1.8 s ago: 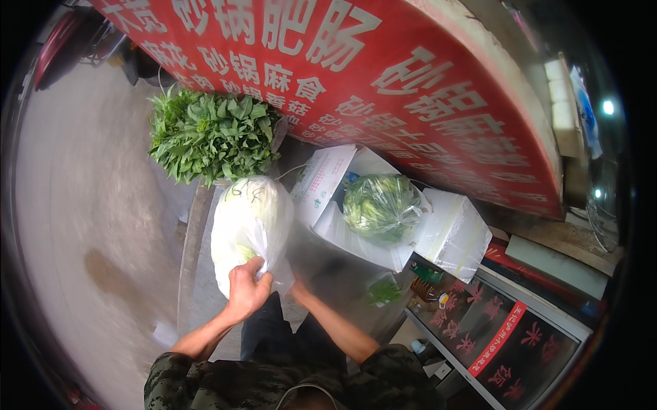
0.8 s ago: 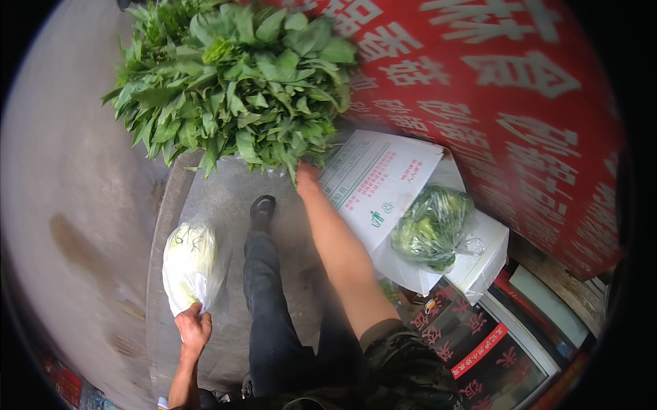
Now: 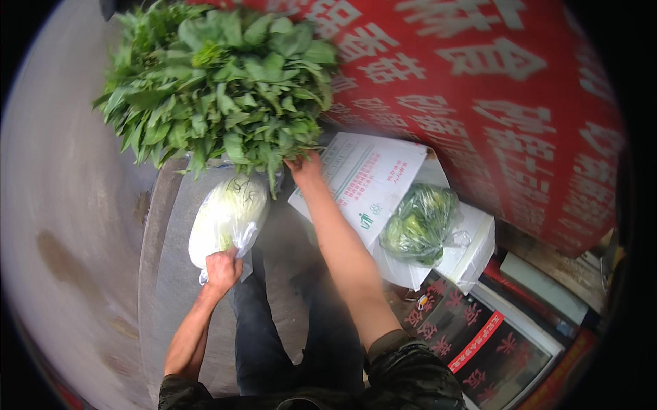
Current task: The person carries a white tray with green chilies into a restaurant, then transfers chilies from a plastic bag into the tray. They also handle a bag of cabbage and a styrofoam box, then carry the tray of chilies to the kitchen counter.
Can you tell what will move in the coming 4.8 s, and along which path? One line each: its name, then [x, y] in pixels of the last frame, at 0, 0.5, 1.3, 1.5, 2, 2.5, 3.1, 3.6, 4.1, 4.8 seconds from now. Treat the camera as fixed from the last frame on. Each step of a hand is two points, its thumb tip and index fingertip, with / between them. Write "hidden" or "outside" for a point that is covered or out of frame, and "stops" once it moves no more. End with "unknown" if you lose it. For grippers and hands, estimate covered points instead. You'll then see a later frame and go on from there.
cabbage in a white plastic bag: [230, 217] [244, 219] [392, 355] [429, 350] [453, 326] [447, 299] [430, 266] [446, 249] stops
single green chili: hidden hidden hidden hidden hidden hidden hidden hidden [332, 296] [347, 299]
left hand: [235, 259]/[232, 257] [226, 265]/[219, 264] [396, 389]/[393, 388] [437, 377]/[435, 374] [460, 346]/[457, 344] [456, 315]/[454, 314] [449, 270]/[449, 266] [446, 291]/[448, 293] [374, 274]/[374, 270] [367, 262]/[366, 260]
right hand: [302, 147]/[300, 144] [293, 296]/[296, 279] [347, 372]/[343, 366] [372, 364]/[365, 356] [407, 332]/[400, 326] [421, 306]/[419, 300] [431, 292]/[426, 288] [377, 304]/[374, 302] [329, 295]/[325, 297] [347, 299]/[345, 296]

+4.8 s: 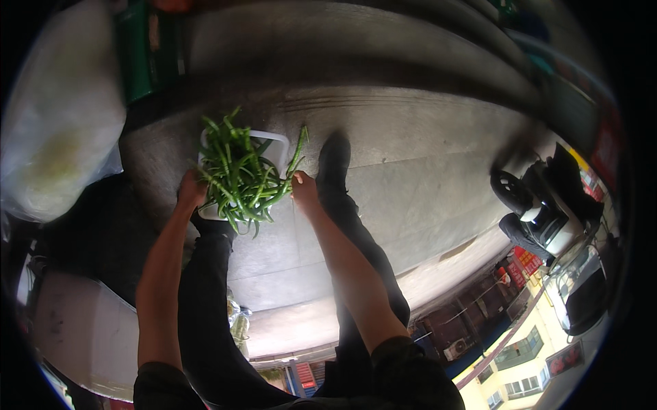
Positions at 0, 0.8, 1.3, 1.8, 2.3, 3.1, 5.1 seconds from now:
white tray of long green chilies: [242, 174] [232, 229] [452, 405] hidden hidden hidden hidden
single green chili: [299, 151] [359, 157] hidden hidden hidden hidden hidden
left hand: [205, 178]/[205, 173] [183, 217]/[184, 200] [243, 294]/[261, 254] unknown
right hand: [291, 175]/[290, 173] [330, 177]/[333, 188] [450, 391]/[457, 375] unknown

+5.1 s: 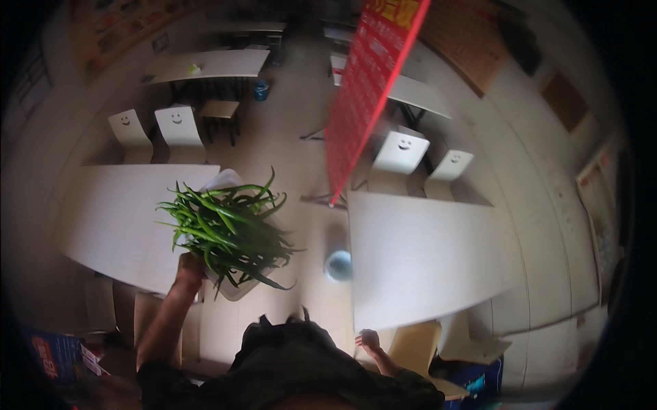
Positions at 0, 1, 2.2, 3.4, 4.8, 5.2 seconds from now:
white tray of long green chilies: [230, 232] [277, 59] [299, 22] [304, 9] stops
left hand: [202, 252]/[206, 251] [266, 61]/[265, 62] [293, 22]/[292, 23] [301, 8]/[300, 9] stops
right hand: [359, 333]/[357, 335] [317, 129]/[312, 130] [321, 46]/[320, 47] [322, 21]/[321, 21] [337, 24]/[336, 26] [338, 27]/[338, 29]

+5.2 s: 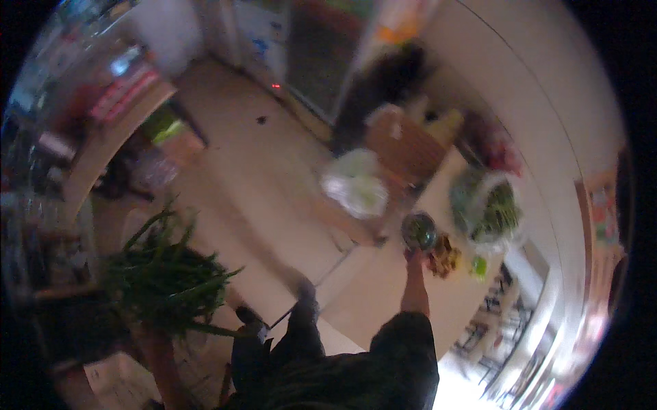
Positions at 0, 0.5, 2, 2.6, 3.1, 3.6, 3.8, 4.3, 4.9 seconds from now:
white tray of long green chilies: [166, 277] [104, 276] [28, 170] [30, 123] [42, 98] [52, 78] [58, 66] [76, 37] [100, 27]
small steel bowl with green vegetable pieces: [418, 231] [218, 228] [39, 179] [42, 134] [53, 95] [72, 53] [77, 46] stops
left hand: [161, 330]/[156, 320] [113, 317]/[112, 311] [26, 187]/[27, 186] [27, 135]/[27, 135] [37, 107]/[38, 106] [46, 86]/[46, 87] [53, 72]/[52, 74] [70, 43]/[71, 43] [97, 33]/[98, 32]
right hand: [418, 242]/[416, 242] [254, 239]/[261, 240] [50, 179]/[52, 180] [49, 137]/[50, 138] [57, 100]/[58, 100] [75, 56]/[76, 57] [80, 47]/[81, 48] [86, 40]/[88, 41] [98, 29]/[101, 29]

